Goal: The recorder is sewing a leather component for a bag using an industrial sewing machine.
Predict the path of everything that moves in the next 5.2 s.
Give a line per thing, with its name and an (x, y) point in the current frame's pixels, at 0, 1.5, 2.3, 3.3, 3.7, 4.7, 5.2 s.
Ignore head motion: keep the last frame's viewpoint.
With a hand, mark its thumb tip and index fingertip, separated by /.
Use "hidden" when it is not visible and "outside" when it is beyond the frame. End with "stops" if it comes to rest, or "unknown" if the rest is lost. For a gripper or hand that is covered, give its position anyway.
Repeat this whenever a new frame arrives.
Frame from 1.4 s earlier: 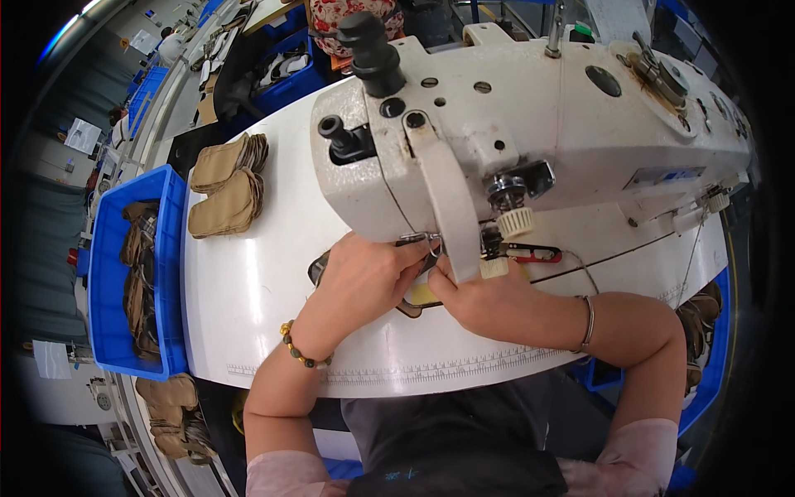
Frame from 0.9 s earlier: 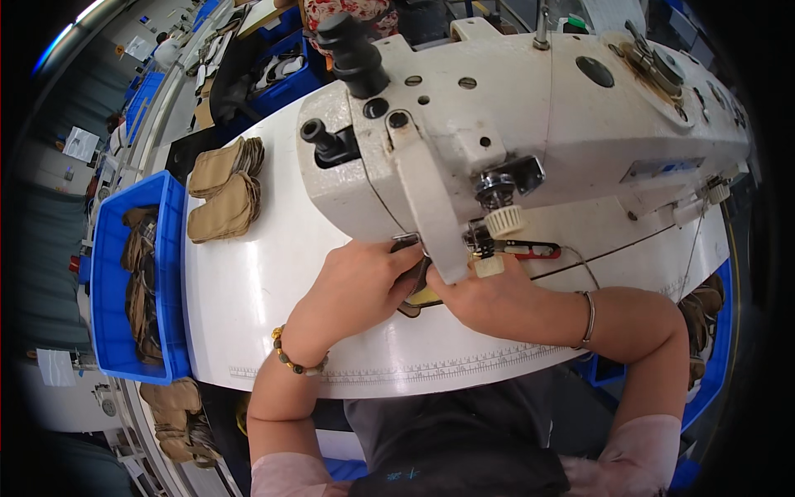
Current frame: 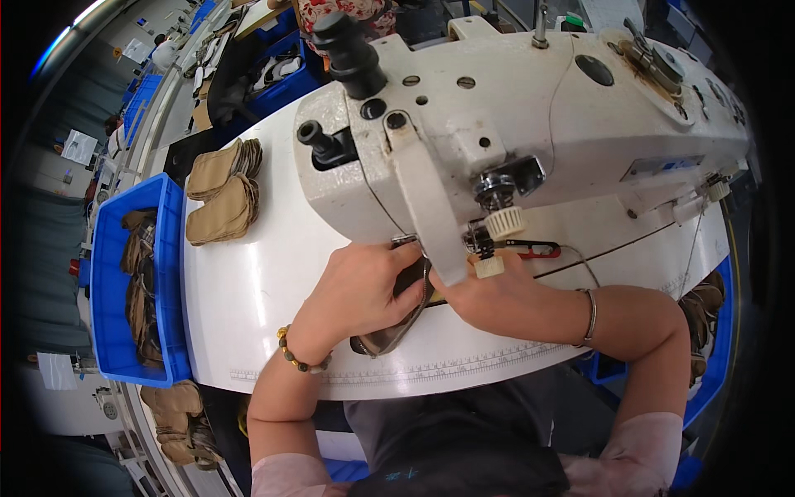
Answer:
tan zippered leather pouch piece: (395, 317) (429, 319) (427, 319) (424, 397) (466, 413) (426, 393) (394, 386)
left hand: (415, 284)/(416, 255) (417, 283)/(429, 247) (409, 286)/(419, 254) (433, 384)/(415, 377) (457, 411)/(422, 396) (383, 368)/(384, 366) (389, 370)/(390, 364)
right hand: (457, 283)/(441, 258) (450, 312)/(462, 315) (465, 307)/(465, 302) (438, 358)/(451, 358) (464, 367)/(483, 374) (483, 360)/(506, 358) (452, 366)/(456, 355)

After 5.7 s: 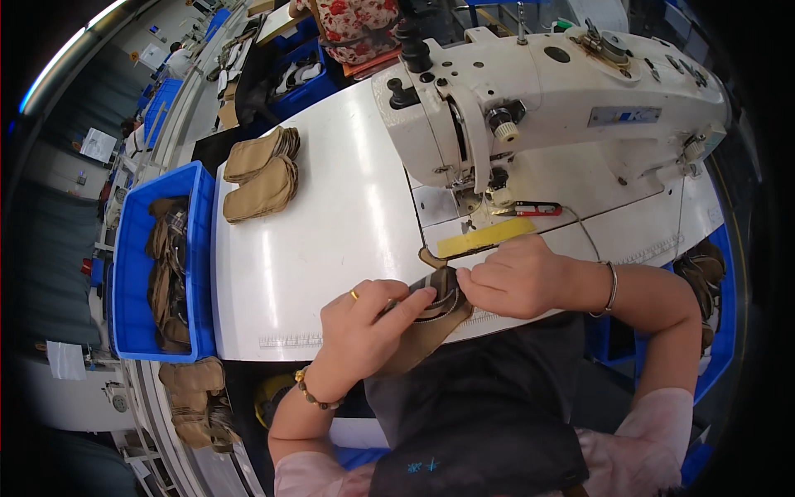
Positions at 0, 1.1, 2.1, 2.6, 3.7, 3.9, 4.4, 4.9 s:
tan zippered leather pouch piece: (425, 323) (377, 232) (371, 238) (368, 234) (369, 228) (362, 229) (366, 234) (363, 239)
left hand: (407, 309)/(419, 279) (434, 234)/(444, 218) (433, 240)/(455, 223) (433, 243)/(449, 229) (435, 229)/(448, 218) (428, 233)/(436, 225) (429, 229)/(432, 226) (430, 229)/(429, 228)
right hand: (475, 289)/(466, 282) (478, 236)/(482, 232) (479, 246)/(477, 238) (487, 249)/(487, 245) (479, 239)/(460, 227) (484, 245)/(465, 233) (476, 248)/(479, 241) (483, 246)/(490, 244)

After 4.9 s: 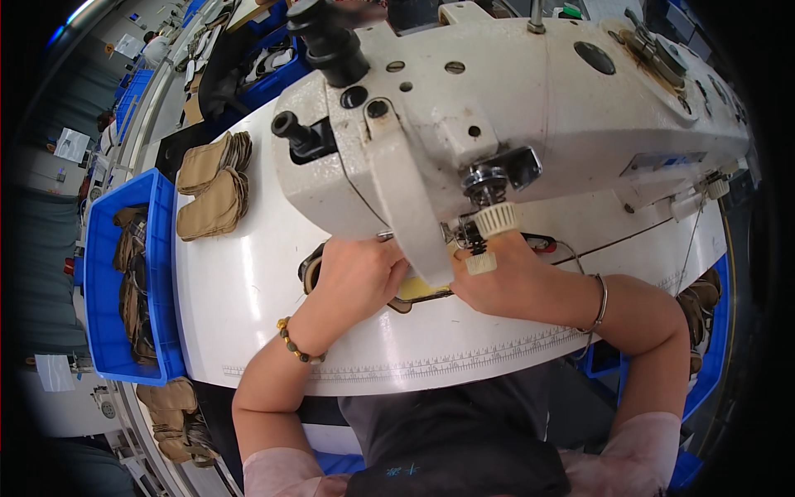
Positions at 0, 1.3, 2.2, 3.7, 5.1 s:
tan zippered leather pouch piece: (319, 267) (404, 283) (394, 322) (410, 315) (421, 316)
left hand: (396, 256)/(395, 255) (387, 276)/(416, 242) (399, 265)/(422, 244) (394, 292)/(416, 278) (412, 313)/(430, 286)
right hand: (459, 274)/(468, 271) (453, 275)/(462, 268) (462, 270)/(467, 264) (450, 323)/(446, 299) (448, 343)/(459, 330)

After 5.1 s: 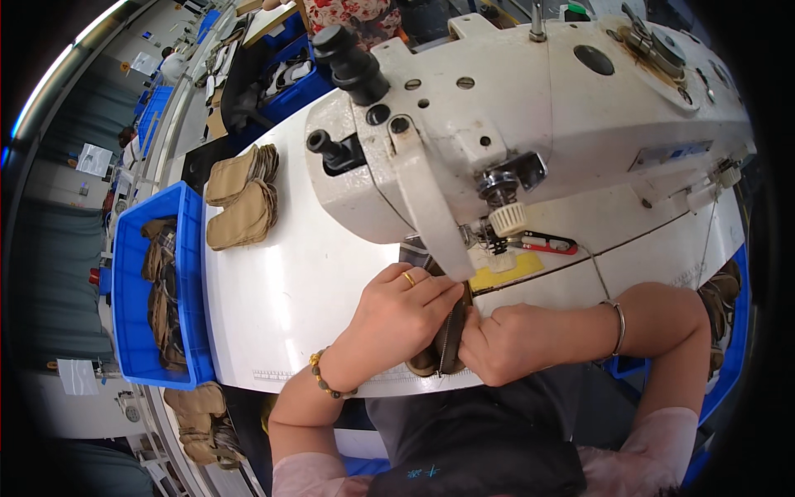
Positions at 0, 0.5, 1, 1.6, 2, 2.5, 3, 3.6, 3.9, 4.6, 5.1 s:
tan zippered leather pouch piece: (447, 318) (450, 313) (447, 296) (451, 284) (450, 295) (433, 273) (439, 259) (408, 253) (411, 253) (428, 242) (411, 247)
left hand: (439, 315)/(455, 289) (445, 294)/(461, 272) (431, 322)/(454, 295) (447, 313)/(464, 296) (440, 290)/(461, 276) (433, 305)/(432, 270) (442, 271)/(439, 262) (435, 301)/(461, 270) (439, 290)/(452, 269) (451, 282)/(461, 266) (430, 272)/(437, 253)
right hand: (473, 344)/(484, 331) (482, 331)/(485, 319) (483, 326)/(488, 311) (487, 338)/(485, 315) (485, 314)/(483, 297) (479, 299)/(481, 293) (475, 307)/(471, 294) (477, 313)/(467, 293) (479, 314)/(469, 294) (485, 306)/(475, 290) (487, 289)/(468, 267)

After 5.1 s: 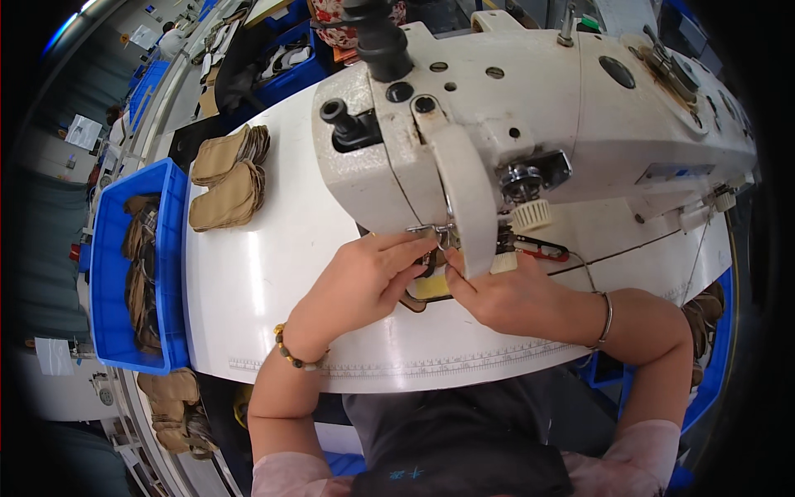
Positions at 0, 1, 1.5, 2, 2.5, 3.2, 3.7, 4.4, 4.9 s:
tan zippered leather pouch piece: (400, 241) (391, 231) (384, 231) (365, 233) (352, 233) (352, 236) (353, 244) (354, 217) (370, 208)
left hand: (418, 268)/(427, 248) (418, 275)/(445, 254) (417, 276)/(444, 255) (421, 257)/(431, 249) (419, 254)/(419, 252) (403, 269)/(418, 243) (421, 267)/(435, 248) (413, 254)/(423, 239) (413, 256)/(426, 240)
right hand: (475, 289)/(457, 265) (470, 301)/(456, 279) (468, 299)/(454, 278) (464, 285)/(455, 274) (469, 283)/(459, 274) (472, 264)/(467, 257) (469, 275)/(460, 259) (453, 253)/(463, 246) (458, 243)/(461, 240)

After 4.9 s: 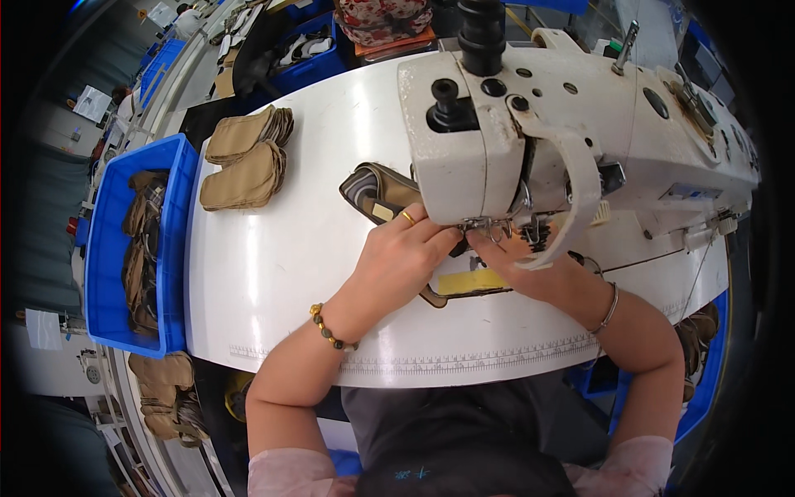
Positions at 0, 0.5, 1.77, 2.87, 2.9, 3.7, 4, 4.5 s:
tan zippered leather pouch piece: (395, 201) (391, 208) (366, 230) (378, 239) (379, 239) (614, 362) (701, 390) (701, 390)
left hand: (435, 252)/(450, 237) (440, 259)/(457, 241) (426, 257)/(439, 237) (421, 260)/(435, 238) (417, 265)/(430, 245) outside outside outside
right hand: (478, 244)/(481, 241) (484, 257)/(477, 246) (500, 257)/(507, 258) (490, 261)/(498, 259) (490, 261)/(497, 258) (639, 397)/(642, 377) (685, 409)/(689, 404) (621, 326)/(633, 316)

